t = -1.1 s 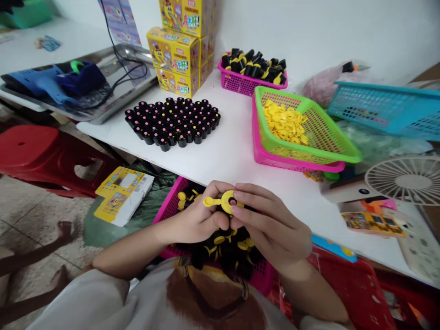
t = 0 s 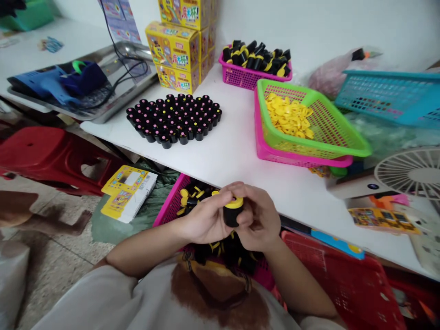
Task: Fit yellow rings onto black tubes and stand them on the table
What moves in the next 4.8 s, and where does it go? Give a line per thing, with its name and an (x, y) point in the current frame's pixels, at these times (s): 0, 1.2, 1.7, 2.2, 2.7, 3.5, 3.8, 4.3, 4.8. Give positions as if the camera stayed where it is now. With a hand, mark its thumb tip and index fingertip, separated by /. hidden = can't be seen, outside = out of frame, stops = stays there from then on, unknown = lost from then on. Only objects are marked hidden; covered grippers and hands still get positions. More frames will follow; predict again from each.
black tube: (232, 214) (231, 230) (226, 214) (227, 211) (226, 205) hidden hidden (218, 205) hidden
yellow ring with flip cap: (234, 203) (234, 218) (227, 200) (226, 196) (232, 204) (229, 213) (227, 214) (222, 204) hidden
left hand: (232, 191)/(240, 202) (226, 196)/(238, 228) (225, 189)/(232, 206) (224, 200)/(231, 182) (224, 198)/(236, 195) (224, 199)/(241, 200) (227, 199)/(242, 200) (215, 200)/(225, 189) (206, 227)/(225, 193)
right hand: (235, 216)/(237, 194) (227, 239)/(236, 212) (226, 226)/(233, 195) (228, 218)/(232, 194) (227, 213)/(230, 197) (229, 205)/(237, 208) (229, 206)/(237, 210) (219, 213)/(219, 198) (246, 207)/(239, 199)

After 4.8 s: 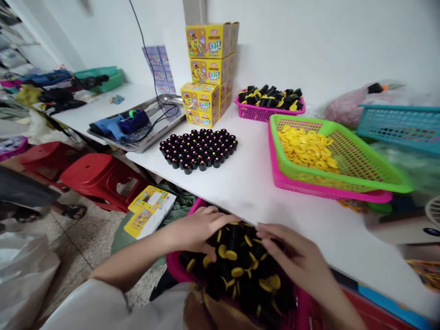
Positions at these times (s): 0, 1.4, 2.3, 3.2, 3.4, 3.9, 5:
black tube: hidden (241, 206) (239, 207) (238, 203) (236, 223) (252, 265) (258, 296)
yellow ring with flip cap: hidden (246, 199) (245, 205) (244, 199) (239, 218) (255, 259) (263, 276)
left hand: (221, 258)/(241, 222) (246, 212)/(246, 203) (249, 212)/(244, 205) (243, 213)/(242, 205) (242, 228)/(239, 221) (250, 272)/(259, 260) (258, 256)/(270, 269)
right hand: (263, 241)/(255, 230) (251, 207)/(245, 204) (253, 208)/(246, 211) (245, 211)/(236, 201) (239, 234)/(234, 217) (266, 294)/(259, 270) (259, 292)/(263, 274)

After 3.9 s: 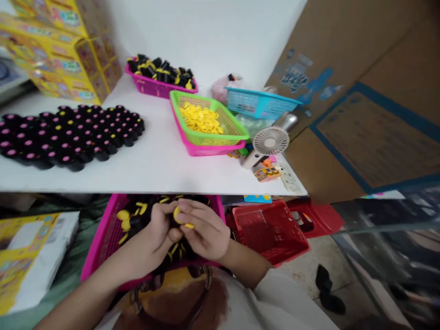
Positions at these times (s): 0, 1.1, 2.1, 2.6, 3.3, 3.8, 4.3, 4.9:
black tube: (173, 220) (186, 239) (183, 240) (187, 233) hidden hidden hidden hidden
yellow ring with flip cap: (178, 215) (190, 224) (185, 226) (194, 228) (186, 226) hidden hidden hidden
black tube: hidden hidden hidden hidden hidden hidden (142, 187) (162, 195)
left hand: (177, 227)/(180, 214) (183, 213)/(192, 216) (184, 217)/(186, 225) (188, 234)/(182, 220) (148, 214)/(142, 200) (88, 164)/(69, 163) (151, 191)/(135, 189) (166, 205)/(156, 195)
right hand: (185, 230)/(174, 218) (186, 236)/(182, 220) (189, 239)/(184, 221) (189, 248)/(189, 217) (186, 228)/(185, 202) (200, 128)/(196, 125) (203, 135)/(201, 135) (215, 123)/(215, 123)

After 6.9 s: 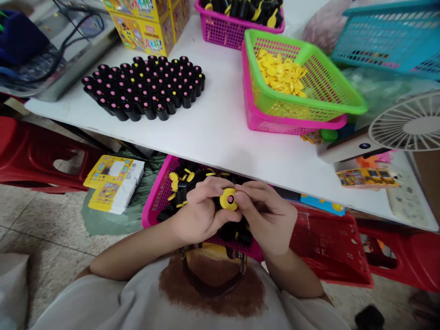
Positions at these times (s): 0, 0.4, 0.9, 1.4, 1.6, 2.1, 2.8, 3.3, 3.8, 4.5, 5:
black tube: (221, 201) (220, 210) (230, 224) (224, 217) hidden hidden hidden hidden hidden hidden hidden
yellow ring with flip cap: (230, 199) (221, 197) (230, 207) (232, 216) (217, 197) hidden hidden hidden hidden hidden hidden
black tube: hidden hidden hidden hidden hidden (143, 104) (212, 152) (209, 178) (211, 183) (217, 204) (219, 215)
yellow ring with flip cap: hidden hidden hidden hidden hidden hidden (303, 62) (213, 168) (216, 174) (217, 192) (224, 199)
left hand: (237, 217)/(225, 197) (220, 195)/(219, 181) (223, 201)/(229, 186) (230, 224)/(241, 218) (205, 187)/(203, 156) (165, 116)/(162, 116) (216, 159)/(215, 148) (217, 189)/(216, 157) (216, 185)/(210, 165) (214, 177)/(227, 164) (209, 184)/(230, 160)
right hand: (235, 196)/(234, 190) (222, 225)/(225, 197) (230, 233)/(231, 206) (229, 218)/(220, 198) (227, 216)/(228, 175) (309, 62)/(293, 89) (293, 72)/(295, 67) (227, 175)/(207, 154) (232, 188)/(217, 178) (222, 202)/(219, 183) (218, 222)/(221, 195)

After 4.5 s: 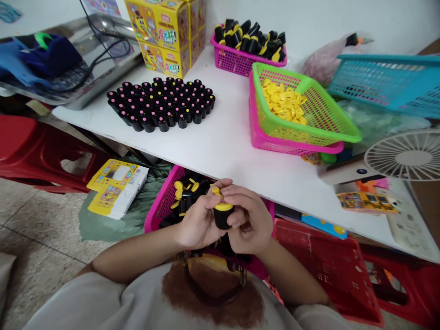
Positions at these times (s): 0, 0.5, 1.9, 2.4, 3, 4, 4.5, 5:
black tube: (223, 217) (226, 229) hidden hidden hidden hidden hidden hidden
yellow ring with flip cap: (223, 205) (231, 213) hidden hidden hidden hidden hidden hidden
black tube: hidden hidden (212, 165) (219, 166) (233, 202) (234, 223) (236, 231) hidden
yellow ring with flip cap: hidden hidden hidden hidden (243, 203) (232, 208) (238, 219) hidden
left hand: (222, 192)/(233, 179) (218, 198)/(236, 176) (210, 170)/(210, 169) (225, 173)/(222, 164) (245, 221)/(248, 198) (223, 196)/(230, 180) (224, 205)/(237, 194) (151, 127)/(145, 124)
right hand: (228, 216)/(227, 197) (224, 235)/(229, 209) (281, 133)/(272, 135) (315, 81)/(305, 100) (241, 197)/(239, 192) (234, 213)/(251, 188) (237, 223)/(237, 210) (287, 169)/(288, 156)

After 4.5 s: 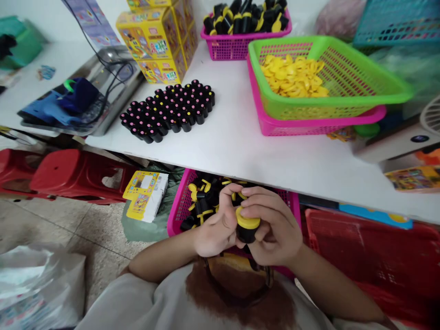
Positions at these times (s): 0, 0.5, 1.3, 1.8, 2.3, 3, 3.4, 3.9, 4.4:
black tube: hidden (148, 137) (222, 158) (236, 183) (229, 195) (232, 211) (236, 216) (228, 215) hidden
yellow ring with flip cap: hidden hidden hidden (247, 187) (240, 193) (232, 197) (235, 203) (238, 216) hidden
left hand: (230, 205)/(247, 191) (158, 137)/(153, 136) (225, 163)/(221, 154) (241, 195)/(236, 176) (237, 211)/(235, 181) (226, 186)/(231, 187) (231, 192)/(234, 190) (233, 224)/(243, 215) (199, 156)/(196, 144)
right hand: (249, 222)/(241, 210) (299, 156)/(297, 141) (289, 98)/(293, 97) (246, 172)/(240, 174) (244, 187)/(240, 182) (232, 223)/(232, 193) (240, 219)/(234, 200) (240, 227)/(226, 194) (269, 179)/(264, 147)

